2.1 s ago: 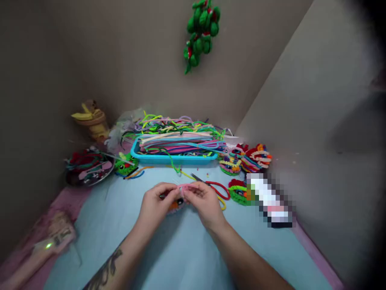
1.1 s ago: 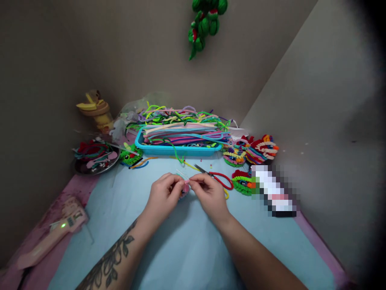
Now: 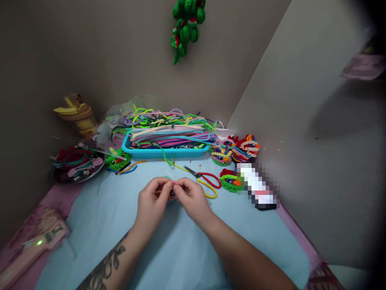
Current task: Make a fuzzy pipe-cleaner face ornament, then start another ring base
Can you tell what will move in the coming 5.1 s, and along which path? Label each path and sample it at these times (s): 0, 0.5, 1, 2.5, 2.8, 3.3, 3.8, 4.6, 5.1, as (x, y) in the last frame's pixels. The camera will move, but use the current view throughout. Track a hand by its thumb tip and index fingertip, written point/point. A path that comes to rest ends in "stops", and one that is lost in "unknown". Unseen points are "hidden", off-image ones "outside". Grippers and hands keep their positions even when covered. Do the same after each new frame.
small pink pipe-cleaner coil: (174, 184) (174, 183) (175, 183) (178, 187) (180, 187) (179, 189) (177, 193) (175, 196) (174, 195)
left hand: (171, 184)/(173, 185) (168, 186)/(171, 191) (172, 182)/(173, 189) (177, 187)/(175, 194) (178, 189)/(176, 196) (176, 188)/(178, 193) (179, 190)/(179, 196) (177, 190)/(177, 200) (176, 189)/(175, 198)
right hand: (174, 186)/(173, 191) (176, 188)/(172, 191) (176, 183)/(175, 187) (183, 186)/(179, 178) (186, 183)/(183, 175) (179, 186)/(179, 192) (177, 192)/(177, 197) (179, 192)/(177, 183) (182, 192)/(176, 190)

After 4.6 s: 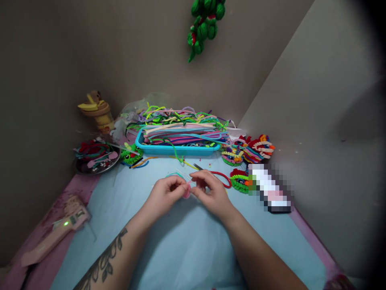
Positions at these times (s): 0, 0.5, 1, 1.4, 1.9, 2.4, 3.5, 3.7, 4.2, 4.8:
small pink pipe-cleaner coil: (187, 191) (186, 190) (186, 188) (187, 189) (188, 190) (193, 184) (193, 189) (195, 183) (195, 189) (193, 186)
left hand: (189, 186)/(188, 195) (188, 184)/(187, 193) (187, 182)/(186, 190) (188, 184)/(187, 191) (188, 183)/(186, 179) (186, 188)/(192, 189) (186, 194)/(191, 187) (183, 194)/(187, 187) (189, 196)/(189, 186) (183, 196)/(184, 187)
right hand: (191, 188)/(189, 179) (194, 188)/(189, 185) (190, 190)/(186, 187) (195, 182)/(191, 181) (189, 185)/(190, 189) (196, 179)/(195, 185) (197, 182)/(197, 188) (197, 177)/(197, 185) (198, 180)/(197, 188) (195, 178)/(194, 187)

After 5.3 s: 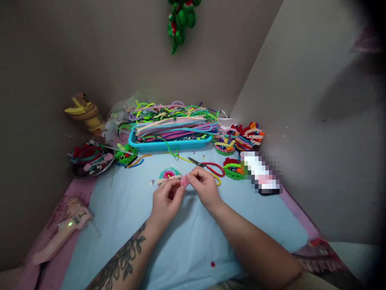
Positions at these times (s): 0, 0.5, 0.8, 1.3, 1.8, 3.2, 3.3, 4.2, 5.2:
small pink pipe-cleaner coil: (184, 182) (181, 180) (180, 179) (182, 181) (180, 182) (180, 184) (180, 184) (176, 190) hidden
pink hot glue gun: (71, 224) (71, 224) (71, 224) (71, 224) (71, 224) (71, 224) (71, 224) (71, 224) (150, 187)
left hand: (183, 187)/(184, 183) (179, 182)/(181, 189) (178, 182)/(179, 190) (182, 182)/(182, 191) (179, 182)/(181, 188) (178, 185)/(179, 190) (178, 185)/(180, 189) (108, 209)/(112, 203) (137, 232)/(134, 216)
right hand: (187, 175)/(187, 183) (185, 174)/(183, 177) (184, 178)/(183, 167) (183, 178)/(181, 176) (182, 178)/(181, 181) (185, 179)/(184, 184) (185, 179)/(184, 184) (180, 184)/(182, 191) unknown

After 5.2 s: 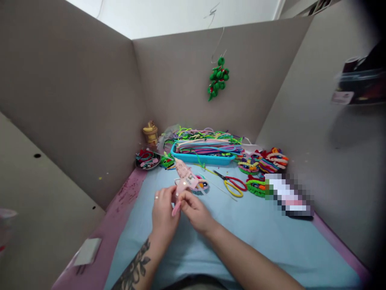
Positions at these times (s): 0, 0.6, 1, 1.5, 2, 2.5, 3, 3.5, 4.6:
small pink pipe-cleaner coil: hidden (193, 182) (192, 179) (174, 169) (177, 169) (190, 172) stops
pink hot glue gun: (185, 180) (204, 173) (201, 174) (204, 198) (217, 193) (214, 183) (223, 193) (220, 203) (220, 205)
left hand: (180, 197)/(179, 189) (193, 183)/(194, 183) (190, 184)/(191, 182) (174, 171)/(173, 170) (178, 170)/(176, 169) (191, 172)/(189, 172) (193, 174)/(190, 175) (190, 171)/(186, 171) (191, 172)/(187, 175)

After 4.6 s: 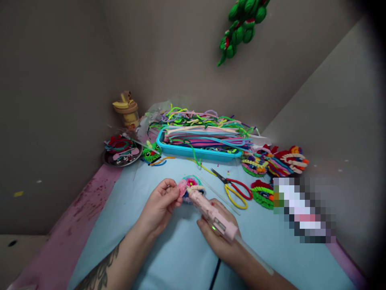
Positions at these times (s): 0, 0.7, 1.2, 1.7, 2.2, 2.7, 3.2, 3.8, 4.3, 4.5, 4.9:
small pink pipe-cleaner coil: (182, 188) (183, 191) (61, 214) (178, 181) (209, 194) (211, 198) (209, 193) (210, 194) (210, 198) stops
pink hot glue gun: (217, 220) (216, 209) (134, 194) (106, 191) stops
left hand: (182, 188)/(176, 187) (182, 191)/(175, 193) (60, 230)/(59, 220) (180, 184)/(172, 179) (211, 192)/(207, 190) (213, 195)/(210, 195) (207, 191)/(206, 192) (212, 196)/(209, 195) (209, 195)/(209, 198) stops
right hand: (201, 219)/(201, 217) (203, 215)/(199, 208) (105, 221)/(116, 217) (155, 193)/(155, 188) (217, 200)/(216, 186) (214, 203)/(214, 191) (209, 197)/(211, 201) (214, 196)/(212, 196) (215, 199)/(213, 199) stops

